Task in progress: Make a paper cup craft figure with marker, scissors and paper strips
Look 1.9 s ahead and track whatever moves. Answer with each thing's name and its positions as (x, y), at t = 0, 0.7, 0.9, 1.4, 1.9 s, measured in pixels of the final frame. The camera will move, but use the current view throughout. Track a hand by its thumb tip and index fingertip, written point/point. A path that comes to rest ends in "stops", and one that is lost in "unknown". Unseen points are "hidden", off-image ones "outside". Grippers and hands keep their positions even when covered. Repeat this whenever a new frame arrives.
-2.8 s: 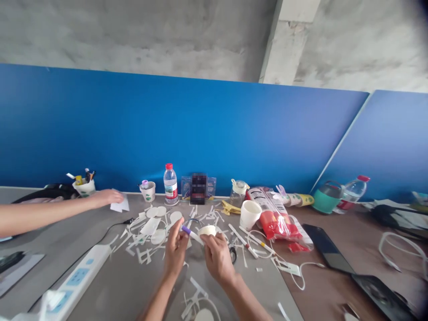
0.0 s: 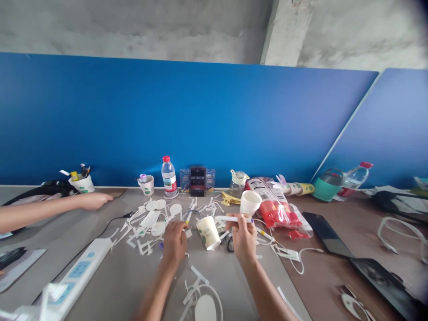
paper cup figure with green logo and white ears: (209, 233) (204, 233) (197, 230) (193, 230) (196, 236)
white marker with purple end: (235, 219) (217, 230) (208, 235) (200, 243) (215, 232)
left hand: (181, 231)/(189, 229) (200, 232)/(199, 219) (198, 230)/(193, 219) (194, 229)/(192, 216) (191, 232)/(192, 225)
right hand: (237, 215)/(231, 218) (215, 231)/(208, 226) (206, 240)/(197, 230) (201, 248)/(189, 238) (214, 239)/(210, 225)

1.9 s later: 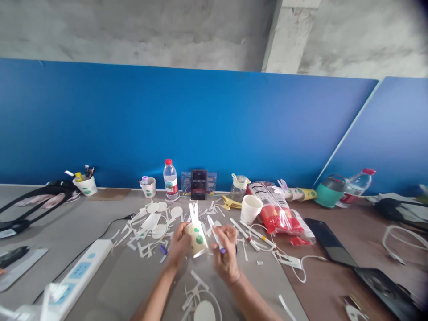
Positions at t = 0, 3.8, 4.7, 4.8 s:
paper cup figure with green logo and white ears: (197, 239) (190, 251) stops
left hand: (191, 236)/(193, 228) (191, 230)/(190, 236) stops
right hand: (215, 243)/(211, 229) (203, 235)/(201, 235) unknown

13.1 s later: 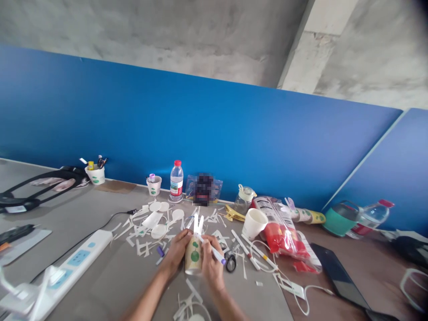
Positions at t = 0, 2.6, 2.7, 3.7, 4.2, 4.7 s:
left hand: (194, 234)/(193, 240) (194, 235)/(192, 241) (195, 235)/(193, 241) (196, 235)/(198, 234) stops

